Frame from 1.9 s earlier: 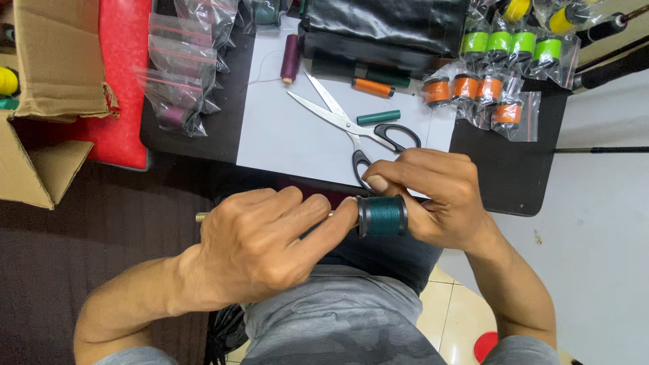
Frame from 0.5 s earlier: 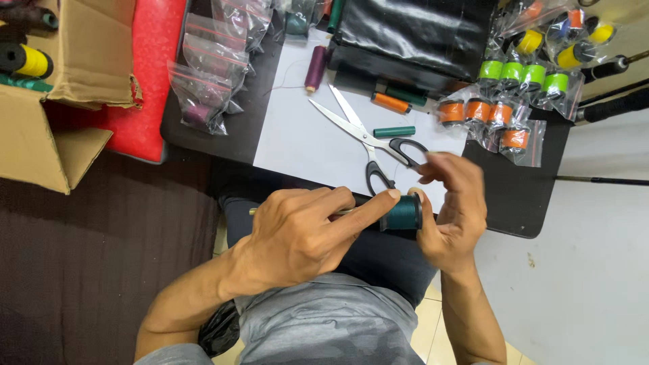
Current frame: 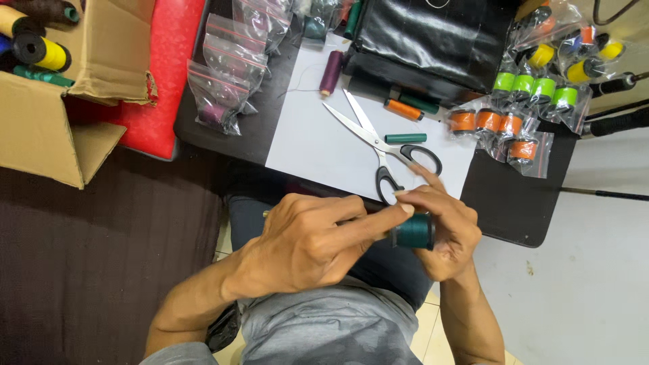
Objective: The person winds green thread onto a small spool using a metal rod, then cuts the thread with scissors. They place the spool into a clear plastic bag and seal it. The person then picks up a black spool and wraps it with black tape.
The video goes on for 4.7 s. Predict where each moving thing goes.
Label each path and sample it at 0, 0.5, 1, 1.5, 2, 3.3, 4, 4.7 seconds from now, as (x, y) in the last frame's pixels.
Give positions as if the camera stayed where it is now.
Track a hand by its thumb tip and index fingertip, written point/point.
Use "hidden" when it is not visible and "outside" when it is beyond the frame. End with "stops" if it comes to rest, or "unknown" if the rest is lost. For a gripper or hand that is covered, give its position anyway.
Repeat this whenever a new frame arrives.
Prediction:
small spool of dark green thread: (414, 230) (408, 213) (424, 185) (411, 162) (410, 167) (417, 217) (437, 253) (424, 211)
brass-colored metal rod: (343, 223) (336, 212) (357, 187) (340, 166) (342, 175) (355, 213) (373, 246) (363, 210)
left hand: (375, 226)/(405, 210) (375, 216)/(401, 187) (390, 187)/(420, 154) (379, 165)/(403, 130) (373, 174)/(402, 143) (365, 217)/(387, 209) (386, 238)/(402, 241) (354, 202)/(388, 199)
right hand: (412, 232)/(405, 198) (424, 208)/(417, 208) (433, 203)/(426, 198) (420, 188)/(416, 186) (417, 201)/(409, 197) (446, 250)/(444, 243) (438, 200)/(428, 204) (432, 263)/(417, 257)

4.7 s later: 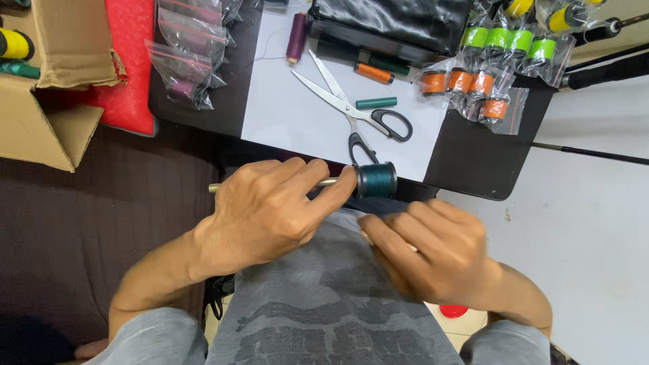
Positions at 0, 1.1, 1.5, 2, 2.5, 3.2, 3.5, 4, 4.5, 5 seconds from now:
small spool of dark green thread: (376, 180) (378, 186) (384, 198) (387, 220) (375, 194) (381, 224) (383, 224) (370, 188) (370, 210) (383, 223)
brass-colored metal rod: (321, 182) (322, 187) (329, 199) (331, 216) (319, 194) (326, 218) (327, 217) (312, 188) (324, 206) (327, 218)
left hand: (313, 175)/(344, 171) (316, 178)/(344, 176) (331, 188)/(351, 191) (348, 208)/(356, 208) (312, 182)/(339, 182) (328, 202)/(349, 211) (328, 204)/(350, 211) (302, 174)/(332, 178) (318, 196)/(347, 198) (334, 209)/(352, 212)
right hand: (376, 228)/(368, 222) (363, 208)/(357, 210) (390, 217)/(388, 211) (394, 165)/(389, 171) (363, 214)/(355, 216) (386, 193)/(382, 190) (387, 173)/(383, 181) (352, 219)/(365, 223) (384, 207)/(381, 208) (385, 175)/(382, 181)

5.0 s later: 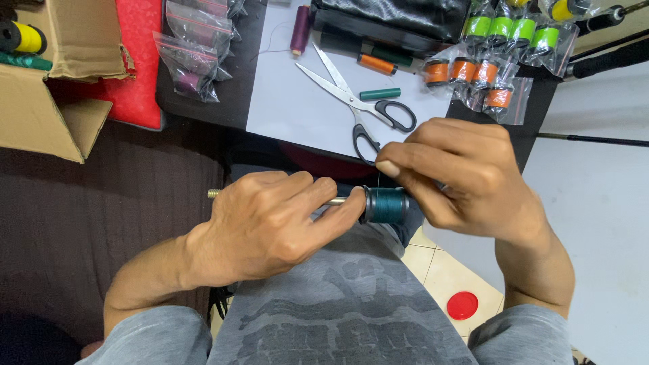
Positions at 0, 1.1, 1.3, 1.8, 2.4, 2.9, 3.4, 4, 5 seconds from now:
small spool of dark green thread: (385, 205) (374, 197) (382, 203) (374, 178) (374, 196) (377, 189) (388, 205) (377, 171) (380, 195)
brass-colored metal rod: (330, 201) (329, 194) (330, 199) (317, 180) (331, 195) (330, 188) (335, 203) (324, 173) (328, 193)
left hand: (336, 192)/(354, 194) (333, 183)/(350, 185) (340, 187)/(351, 190) (311, 169)/(338, 166) (341, 187)/(353, 185) (331, 178)/(347, 180) (344, 190)/(356, 193) (323, 161)/(343, 164) (334, 183)/(349, 185)
right hand: (386, 156)/(383, 163) (391, 174)/(395, 186) (381, 169)/(387, 168) (375, 181)/(382, 199) (398, 176)/(391, 188) (403, 174)/(396, 174) (386, 152)/(383, 156) (373, 202)/(380, 209) (395, 144)/(389, 156)

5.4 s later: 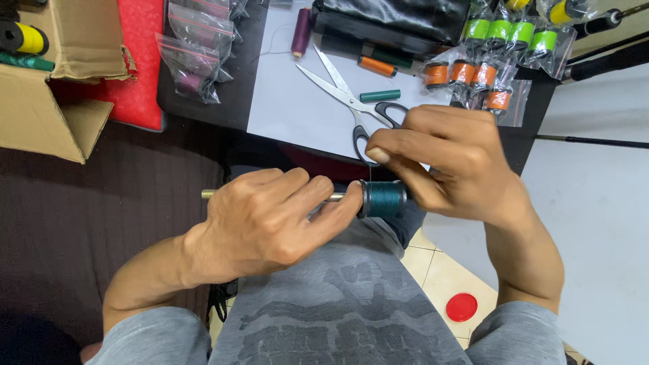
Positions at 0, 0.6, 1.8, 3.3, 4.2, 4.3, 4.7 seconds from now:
small spool of dark green thread: (383, 199) (373, 171) (375, 173) (372, 170) (373, 193) (367, 175) (377, 184)
brass-colored metal rod: (330, 197) (320, 174) (321, 175) (322, 171) (321, 191) (314, 176) (327, 184)
left hand: (335, 184)/(352, 188) (320, 163)/(340, 165) (322, 167)/(341, 163) (322, 158)/(339, 162) (326, 179)/(341, 183) (308, 166)/(333, 165) (330, 177)/(346, 175)
right hand: (381, 142)/(374, 150) (369, 209)/(375, 210) (363, 194)/(354, 197) (374, 202)/(374, 212) (352, 190)/(346, 170) (362, 194)/(359, 202) (376, 217)/(382, 224)

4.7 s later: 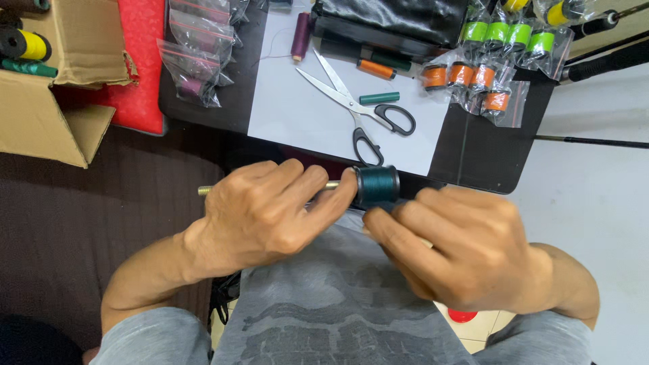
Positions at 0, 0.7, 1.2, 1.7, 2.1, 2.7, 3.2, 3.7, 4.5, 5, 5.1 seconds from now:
small spool of dark green thread: (377, 185) (384, 212) (371, 178) (380, 215) (364, 176) (374, 207) (360, 180) (370, 212) (360, 204) (368, 200) (368, 212)
brass-colored metal rod: (328, 186) (330, 210) (321, 180) (329, 212) (311, 180) (326, 203) (309, 182) (320, 209) (310, 203) (319, 198) (319, 206)
left hand: (331, 178)/(346, 176) (335, 209)/(356, 199) (320, 174)/(336, 170) (331, 207)/(350, 202) (303, 170)/(331, 167) (325, 198)/(343, 194) (309, 173)/(327, 171) (320, 203)/(340, 199) (307, 195)/(331, 192) (323, 189)/(338, 188) (321, 200)/(338, 198)
right hand: (377, 218)/(383, 224) (366, 168)/(358, 167) (374, 210)/(378, 218) (376, 172)/(377, 170) (363, 190)/(363, 200) (384, 181)/(383, 176) (358, 200)/(358, 209) (376, 167)/(374, 165) (365, 166)/(356, 164) (388, 170)/(380, 172) (371, 159)/(365, 162)

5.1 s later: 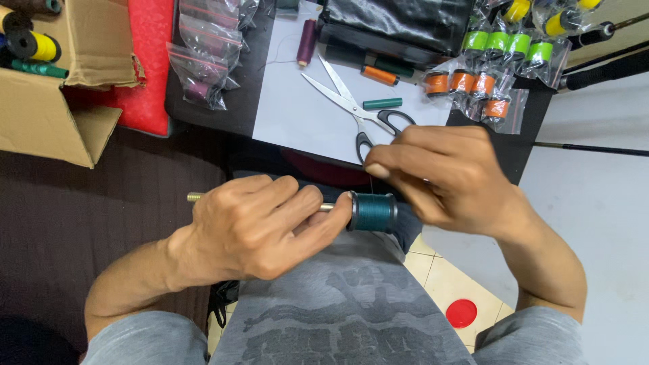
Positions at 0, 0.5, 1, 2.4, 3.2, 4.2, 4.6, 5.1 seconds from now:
small spool of dark green thread: (372, 213) (355, 162) (354, 180) (350, 143) (361, 172) (308, 142) (311, 141) (298, 140)
brass-colored metal rod: (324, 207) (307, 167) (303, 177) (359, 126) (433, 158) (400, 97) (395, 99) (395, 99)
black-handled scissors: (357, 112) (357, 112) (357, 112) (357, 112) (357, 112) (357, 112) (357, 112) (365, 125)
left hand: (327, 200)/(342, 199) (304, 155)/(324, 156) (320, 173)/(326, 173) (341, 139)/(353, 129) (371, 179)/(375, 158) (299, 138)/(317, 133) (296, 132)/(323, 132) (281, 131)/(312, 129)
right hand: (375, 161)/(369, 165) (368, 187)/(377, 189) (382, 162)/(367, 160) (350, 151)/(355, 143) (508, 141)/(475, 140) (442, 112)/(438, 105) (378, 147)/(384, 127) (379, 169)/(389, 131)

